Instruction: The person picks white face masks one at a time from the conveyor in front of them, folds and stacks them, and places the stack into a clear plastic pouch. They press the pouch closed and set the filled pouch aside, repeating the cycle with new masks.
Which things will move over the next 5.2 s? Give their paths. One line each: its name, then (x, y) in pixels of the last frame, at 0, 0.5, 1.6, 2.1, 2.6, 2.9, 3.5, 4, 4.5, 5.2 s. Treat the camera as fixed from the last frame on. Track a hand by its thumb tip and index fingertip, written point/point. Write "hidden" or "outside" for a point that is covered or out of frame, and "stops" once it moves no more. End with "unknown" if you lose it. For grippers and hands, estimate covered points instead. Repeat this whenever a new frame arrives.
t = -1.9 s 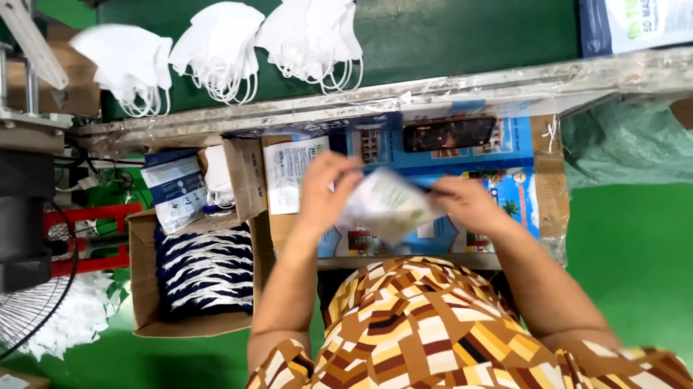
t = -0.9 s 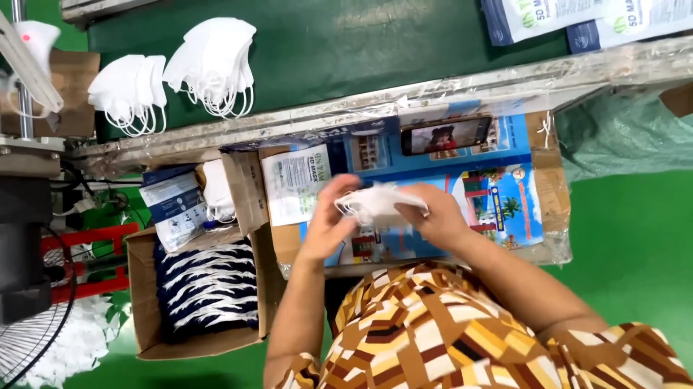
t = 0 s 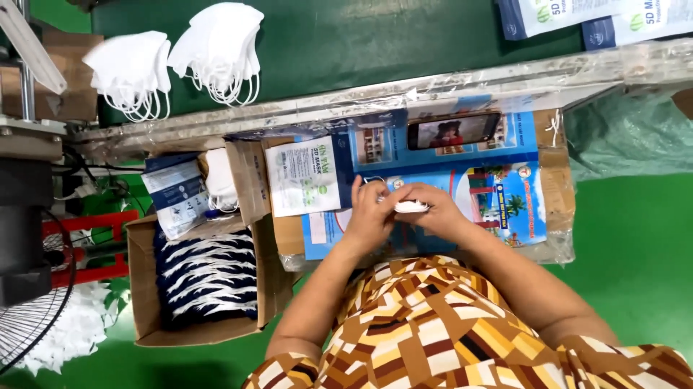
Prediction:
stack of white face masks: (407, 206) (455, 210) (397, 188) hidden hidden hidden hidden hidden hidden hidden
white and navy mask pouch: (309, 175) (305, 178) (371, 199) (387, 228) (374, 224) (381, 224) outside hidden hidden hidden
stack of white face masks: (218, 45) (218, 45) (218, 45) (218, 45) (218, 45) (218, 45) (318, 19) (398, 189) (402, 194) (438, 168)
left hand: (390, 213)/(403, 185) (353, 185)/(343, 167) (371, 191)/(369, 186) (398, 223)/(391, 210) (362, 200)/(359, 198) (372, 205)/(370, 199) (317, 52)/(312, 23) (372, 213)/(360, 153) (395, 203)/(396, 170) (376, 177)/(361, 158)
right hand: (399, 217)/(397, 202) (443, 194)/(435, 189) (396, 214)/(391, 207) (403, 229)/(401, 223) (417, 213)/(410, 206) (420, 211)/(414, 206) (447, 193)/(440, 179) (418, 201)/(412, 178) (405, 208)/(404, 182) (432, 189)/(432, 171)

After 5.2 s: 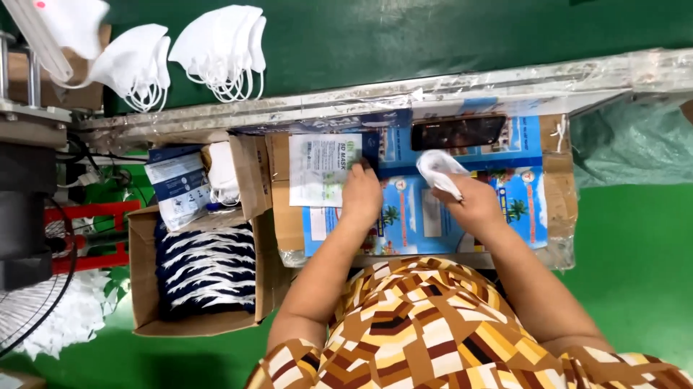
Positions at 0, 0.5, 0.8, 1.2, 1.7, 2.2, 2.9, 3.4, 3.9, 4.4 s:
stack of white face masks: (441, 173) (387, 209) (411, 188) (405, 205) hidden hidden hidden hidden hidden hidden
white and navy mask pouch: (331, 169) (342, 179) (354, 192) (386, 232) (387, 233) (385, 228) (553, 48) hidden hidden hidden
stack of white face masks: (220, 45) (220, 45) (220, 45) (220, 45) (220, 45) (220, 45) (220, 45) (361, 106) (411, 190) (424, 202)
left hand: (378, 180)/(363, 160) (380, 198)/(372, 192) (392, 204)/(385, 205) (381, 205)/(377, 199) (387, 217)/(380, 209) (372, 209)/(369, 205) (348, 84)/(316, 44) (345, 143)/(341, 116) (394, 218)/(375, 159) (406, 210)/(417, 183)
right hand: (435, 193)/(435, 175) (396, 213)/(397, 189) (402, 200)/(402, 189) (401, 228)/(396, 211) (414, 220)/(407, 190) (423, 217)/(415, 210) (454, 171)/(456, 148) (441, 193)/(436, 172) (421, 209)/(424, 179) (416, 210)/(416, 188)

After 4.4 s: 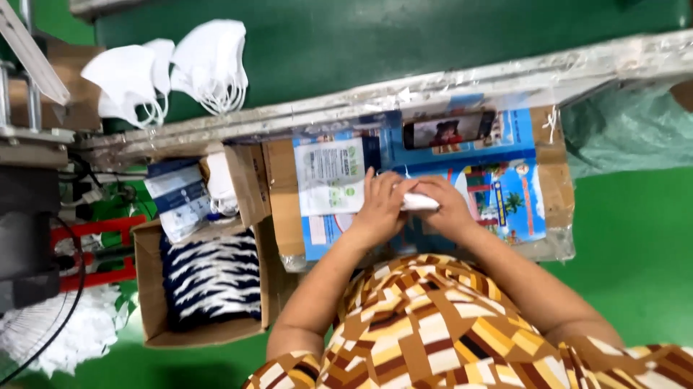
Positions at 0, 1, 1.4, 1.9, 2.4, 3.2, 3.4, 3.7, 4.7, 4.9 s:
stack of white face masks: (417, 201) (412, 194) (397, 201) (395, 200) hidden hidden hidden hidden hidden hidden
white and navy mask pouch: (337, 175) (334, 174) (358, 183) (380, 214) (384, 237) (387, 228) (388, 228) (517, 55) outside outside
left hand: (402, 210)/(411, 182) (363, 170)/(355, 165) (384, 206)/(372, 206) (375, 195)/(358, 169) (391, 206)/(389, 202) (372, 204)/(367, 205) (374, 209)/(372, 206) (390, 189)/(373, 162) (355, 180)/(327, 159) (339, 136)/(302, 110)
right hand: (411, 209)/(410, 186) (426, 201)/(416, 188) (403, 196)/(406, 183) (396, 225)/(388, 213) (406, 237)/(399, 235) (422, 215)/(414, 210) (427, 216)/(421, 210) (496, 140)/(485, 129) (435, 171)/(435, 166) (430, 173)/(430, 167)

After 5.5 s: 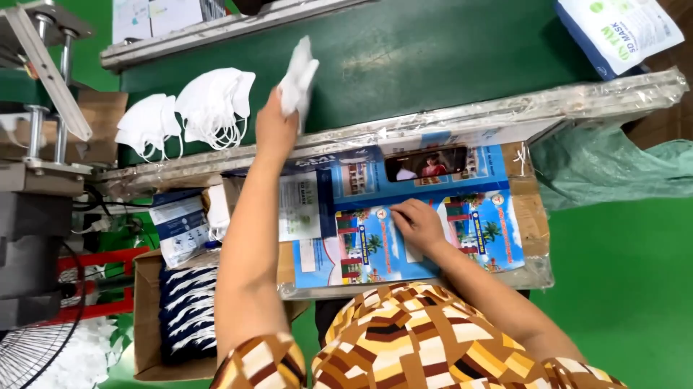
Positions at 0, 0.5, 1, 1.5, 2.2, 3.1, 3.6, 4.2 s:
stack of white face masks: (297, 81) (370, 225) (380, 235) (389, 232) (377, 222) hidden hidden hidden
white and navy mask pouch: (303, 205) (303, 205) (303, 205) (286, 216) (326, 215) (359, 265) (352, 252) (566, 62)
stack of white face masks: (214, 103) (214, 103) (214, 103) (214, 103) (214, 103) (214, 103) (214, 103) (234, 80)
left hand: (294, 108)/(290, 85) (353, 243)/(330, 195) (372, 249)/(380, 214) (329, 217)/(322, 206) (357, 233)/(351, 237) (358, 249)/(354, 244) (330, 228)/(327, 224) (237, 111)/(229, 92)
right hand: (394, 214)/(393, 209) (394, 229)/(394, 214) (381, 252)/(378, 226) (416, 223)/(415, 222) (385, 222)/(386, 211) (385, 253)/(377, 234) (406, 239)/(399, 235) (420, 221)/(412, 212)

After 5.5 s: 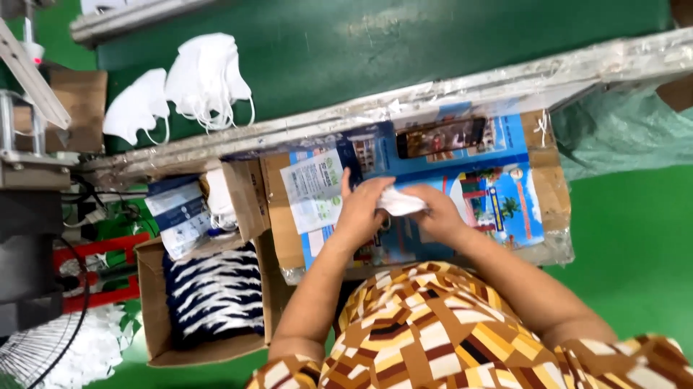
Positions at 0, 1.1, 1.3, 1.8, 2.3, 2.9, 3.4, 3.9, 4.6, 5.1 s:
stack of white face masks: (400, 202) (515, 233) (421, 183) (390, 214) (393, 209) hidden hidden hidden hidden hidden
white and navy mask pouch: (318, 186) (316, 188) (313, 188) (355, 189) (374, 231) (386, 241) (369, 236) hidden hidden hidden
left hand: (382, 213)/(391, 181) (349, 202)/(343, 180) (347, 195)/(341, 182) (381, 211)/(371, 205) (375, 202)/(369, 183) (382, 227)/(377, 220) (357, 218)/(356, 218) (275, 274)/(254, 266) (281, 327)/(282, 325) (282, 326)/(262, 335)
right hand: (406, 210)/(402, 191) (447, 210)/(435, 208) (422, 203)/(420, 184) (398, 215)/(398, 207) (397, 232)/(393, 222) (406, 233)/(397, 209) (417, 231)/(411, 220) (492, 154)/(486, 146) (410, 211)/(409, 209) (401, 204)/(401, 203)

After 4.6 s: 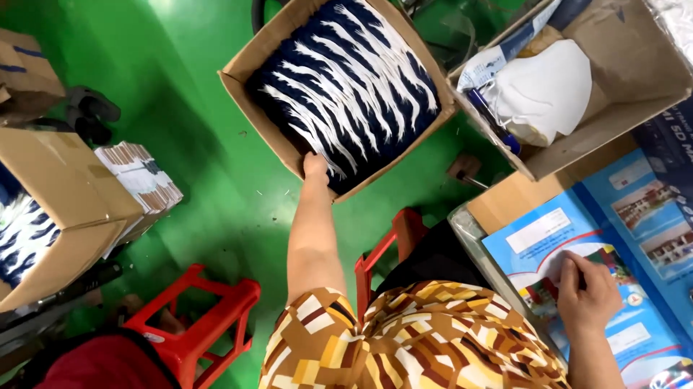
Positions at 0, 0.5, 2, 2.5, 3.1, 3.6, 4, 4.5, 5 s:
bundle of empty white and navy pouches: (323, 162) (327, 157) (501, 228) (513, 145) (526, 139) stops
left hand: (318, 150)/(317, 147) (327, 157)/(305, 140) (501, 231)/(520, 203) (507, 175)/(507, 158) (514, 155)/(508, 124) (532, 273)/(537, 270) (508, 10)/(502, 1) outside outside
right hand: (568, 261)/(569, 258) (572, 248)/(573, 248) outside outside (643, 340)/(653, 342) (565, 305)/(576, 297) (593, 296)/(598, 287) (596, 300)/(601, 294) (609, 298)/(614, 295)

